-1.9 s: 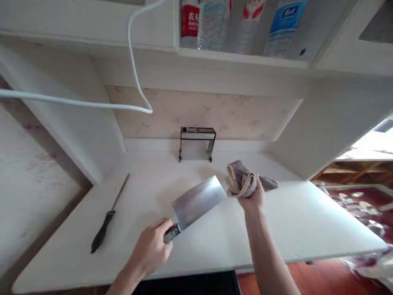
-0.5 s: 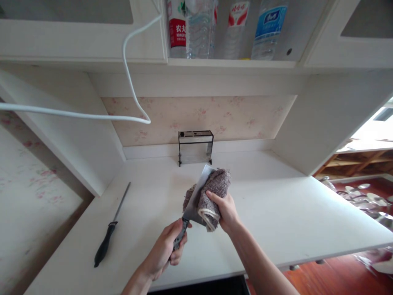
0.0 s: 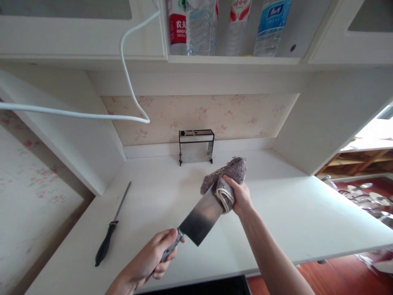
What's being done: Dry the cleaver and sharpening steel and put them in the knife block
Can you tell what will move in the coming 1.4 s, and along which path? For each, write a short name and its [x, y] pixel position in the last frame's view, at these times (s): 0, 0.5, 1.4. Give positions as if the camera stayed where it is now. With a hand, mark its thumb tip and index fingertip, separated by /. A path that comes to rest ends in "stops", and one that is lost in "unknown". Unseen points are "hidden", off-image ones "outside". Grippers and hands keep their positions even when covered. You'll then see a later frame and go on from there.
steel cleaver with dark handle: [200, 220] [192, 197] [203, 190]
gray-brown fluffy towel: [225, 182] [256, 189] [258, 211]
left hand: [177, 229]/[181, 242] [185, 216]/[185, 217] [206, 210]/[203, 208]
right hand: [226, 177]/[228, 174] [267, 182]/[257, 181] [275, 212]/[260, 205]

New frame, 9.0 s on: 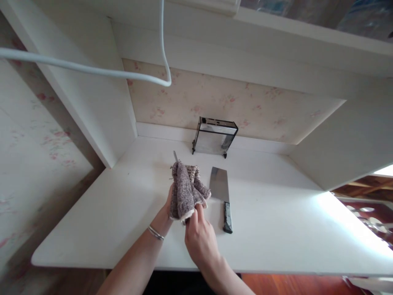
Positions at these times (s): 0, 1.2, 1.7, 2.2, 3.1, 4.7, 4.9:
steel cleaver with dark handle: [221, 192] [221, 192] [221, 192] [221, 192] [221, 192] [245, 160] [259, 127]
black-handled sharpening steel: [185, 201] [207, 200] [198, 201] stops
gray-brown fluffy towel: [187, 191] [162, 182] [176, 187] [190, 191] [259, 200] [265, 206] [265, 206]
left hand: [185, 180]/[195, 188] [176, 192]/[181, 185] unknown
right hand: [194, 220]/[188, 215] [211, 216]/[205, 207] [199, 210]/[196, 207] [210, 198]/[205, 192] [275, 199]/[288, 191] [274, 151]/[271, 154] [291, 121]/[289, 123]

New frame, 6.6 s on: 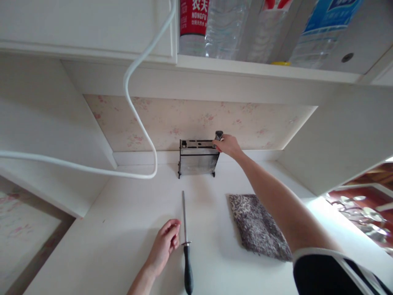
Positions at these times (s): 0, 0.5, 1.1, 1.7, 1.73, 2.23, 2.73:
black-handled sharpening steel: [186, 244] [186, 246] [193, 166] [187, 116] [187, 116] [196, 113] [199, 138]
left hand: [180, 225]/[181, 226] [184, 252]/[200, 253] [197, 167]/[197, 161] [191, 113]/[188, 110] [192, 113]/[188, 109] [203, 112]/[199, 112] [205, 135]/[200, 138]
right hand: [215, 141]/[217, 144] [221, 164]/[222, 159] [233, 201]/[230, 201] stops

